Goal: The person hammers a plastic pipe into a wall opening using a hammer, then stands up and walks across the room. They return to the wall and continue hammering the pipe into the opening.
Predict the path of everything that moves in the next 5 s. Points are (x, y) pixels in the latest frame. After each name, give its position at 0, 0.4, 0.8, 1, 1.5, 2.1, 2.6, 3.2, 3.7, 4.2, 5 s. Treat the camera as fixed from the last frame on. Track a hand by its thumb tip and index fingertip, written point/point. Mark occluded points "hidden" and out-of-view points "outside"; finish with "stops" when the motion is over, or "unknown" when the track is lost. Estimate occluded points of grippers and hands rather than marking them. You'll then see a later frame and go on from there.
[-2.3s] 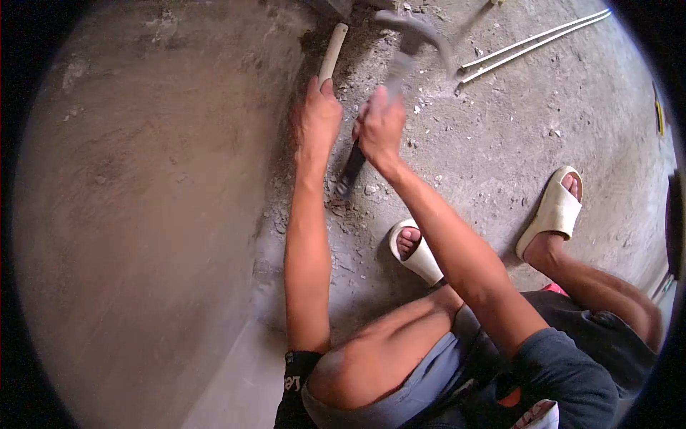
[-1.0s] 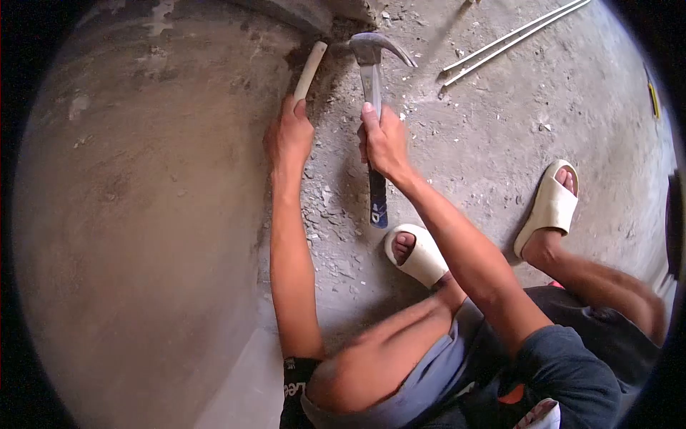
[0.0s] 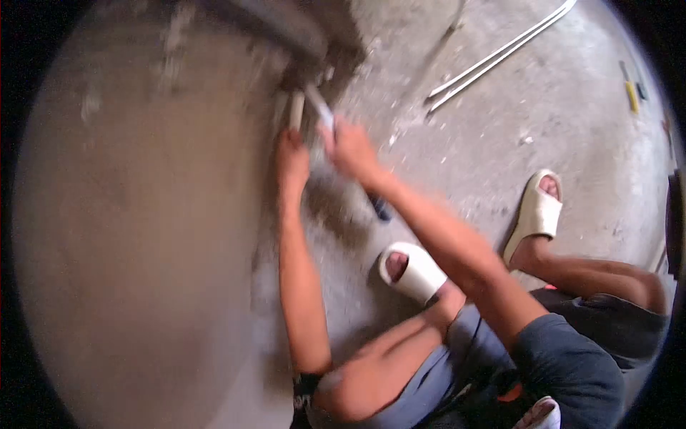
claw hammer with blue grip: (332, 129) (374, 143) (393, 147) (396, 139) (369, 134) (361, 129) (373, 128) (367, 127) (390, 124) (384, 121) (371, 122)
short white plastic pipe: (295, 125) (311, 141) (293, 162) (307, 136) (297, 130) (297, 141) (311, 126) (308, 121) (309, 150) (315, 127) (308, 120)
left hand: (295, 132)/(292, 129) (303, 145)/(310, 139) (292, 166)/(286, 159) (306, 153)/(300, 146) (298, 140)/(293, 136) (296, 142)/(306, 140) (312, 133)/(307, 129) (311, 129)/(306, 127) (312, 150)/(303, 149) (313, 135)/(310, 136) (308, 124)/(304, 125)
right hand: (319, 130)/(331, 131) (359, 144)/(364, 139) (382, 144)/(385, 137) (387, 140)/(389, 149) (362, 133)/(367, 146) (353, 124)/(356, 139) (367, 124)/(367, 138) (358, 113)/(362, 129) (386, 114)/(382, 133) (376, 116)/(378, 129) (351, 127)/(358, 132)

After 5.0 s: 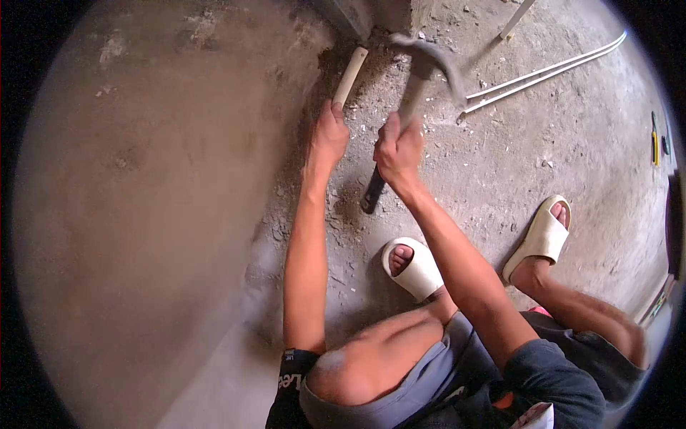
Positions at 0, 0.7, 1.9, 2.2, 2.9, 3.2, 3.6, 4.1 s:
claw hammer with blue grip: (404, 114) (400, 121) (379, 121) (382, 120) (409, 136) (402, 123) (370, 116) (389, 103)
short white plastic pipe: (340, 99) (337, 100) (333, 97) (334, 95) (336, 121) (323, 100) stops
left hand: (339, 103)/(333, 103) (338, 107)/(329, 106) (333, 101)/(325, 100) (336, 100)/(326, 98) (339, 121)/(326, 128) (324, 103)/(317, 110) stops
right hand: (383, 115)/(389, 121) (394, 107)/(393, 124) (379, 107)/(379, 119) (389, 106)/(377, 121) (405, 126)/(401, 142) (396, 115)/(395, 131) (362, 111)/(369, 113) (369, 104)/(377, 103)

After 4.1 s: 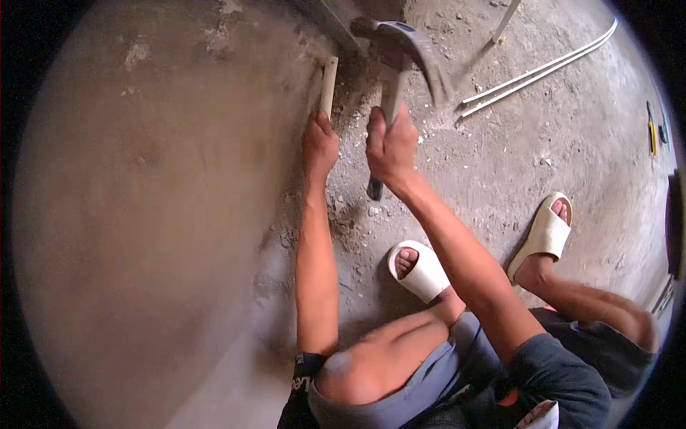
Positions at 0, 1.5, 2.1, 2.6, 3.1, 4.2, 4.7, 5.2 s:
claw hammer with blue grip: (388, 109) (387, 129) (400, 125) (427, 178) hidden (417, 141) (393, 123) (408, 128)
short white plastic pipe: (326, 108) (344, 108) (346, 106) (326, 112) hidden (338, 107) stops
left hand: (325, 112)/(325, 120) (345, 114)/(342, 115) (343, 119)/(337, 119) (327, 121)/(318, 110) unknown
right hand: (370, 111)/(377, 110) (391, 112)/(383, 127) (397, 116)/(386, 128) (414, 159)/(417, 161) unknown

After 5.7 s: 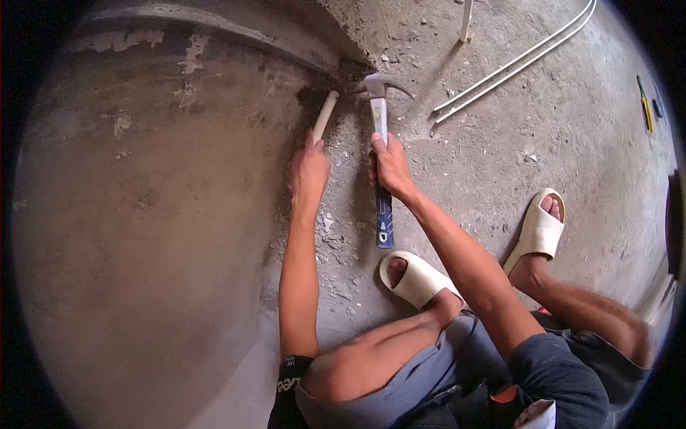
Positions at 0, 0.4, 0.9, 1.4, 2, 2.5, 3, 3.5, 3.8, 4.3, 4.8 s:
claw hammer with blue grip: (382, 146) (386, 149) (376, 143) (357, 141) (396, 152) (379, 144) (389, 147) (377, 144) (388, 146) (375, 150) (367, 154)
left hand: (322, 145)/(313, 134) (318, 140)/(309, 129) (316, 133)/(308, 126) (316, 128)/(310, 126) (324, 150)/(319, 145) (315, 133)/(312, 133) (318, 134)/(314, 133) (320, 128)/(315, 126) (323, 143)/(317, 143) (305, 140)/(297, 137) (306, 144)/(298, 146)
right hand: (374, 132)/(376, 144) (381, 136)/(380, 150) (368, 136)/(370, 147) (362, 130)/(359, 142) (391, 140)/(391, 152) (374, 139)/(372, 150) (381, 132)/(373, 144) (366, 132)/(369, 144) (384, 135)/(380, 151) (368, 147)/(372, 154) (356, 154)/(358, 158)

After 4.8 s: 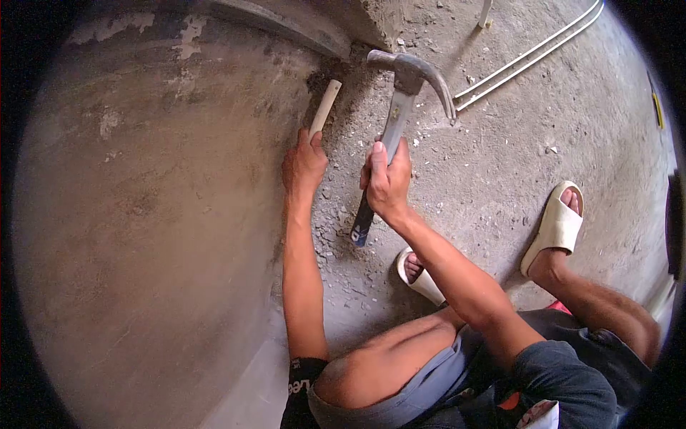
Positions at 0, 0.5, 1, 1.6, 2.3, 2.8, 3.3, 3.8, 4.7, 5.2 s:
claw hammer with blue grip: (388, 144) (380, 157) (431, 197) (441, 206) (463, 194) (451, 187) (451, 187) (454, 181) (426, 155) (410, 143)
short white plastic pipe: (316, 129) (313, 131) (310, 116) (326, 137) (396, 177) (446, 202) (441, 197) (340, 175) (323, 150) (325, 135)
left hand: (317, 134)/(308, 136) (314, 137)/(306, 136) (307, 121)/(298, 111) (327, 155)/(318, 142) (393, 193)/(390, 174) (371, 94)/(343, 73) (358, 95)/(328, 77) (349, 183)/(337, 169) (331, 160)/(317, 150) (334, 141)/(321, 136)
right hand: (376, 144)/(377, 148) (360, 158)/(364, 160) (410, 186)/(413, 175) (424, 207)/(424, 199) (437, 184)/(449, 173) (444, 177)/(448, 181) (438, 172)/(442, 173) (438, 180)/(445, 161) (415, 156)/(420, 145) (400, 139)/(406, 132)

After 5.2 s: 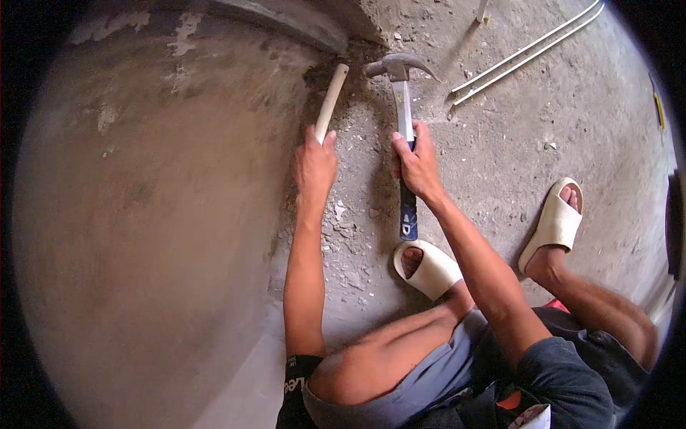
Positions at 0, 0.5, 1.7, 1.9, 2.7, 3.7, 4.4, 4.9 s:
claw hammer with blue grip: (406, 137) (394, 132) (381, 134) (400, 142) (405, 128) (411, 125) (381, 143) (389, 135)
short white plastic pipe: (322, 129) (324, 124) (323, 117) (324, 127) (324, 116) (323, 115) (318, 149) (306, 135)
left hand: (330, 135)/(317, 130) (327, 131)/(318, 133) (328, 123)/(319, 122) (328, 134)/(317, 131) (328, 125)/(318, 122) (330, 123)/(320, 121) (321, 153)/(311, 144) (309, 140)/(299, 129)
right hand: (396, 133)/(402, 126) (388, 125)/(391, 123) (373, 123)/(381, 128) (394, 133)/(394, 141) (391, 118)/(386, 125) (398, 115)/(387, 130) (375, 136)/(373, 149) (383, 132)/(377, 143)

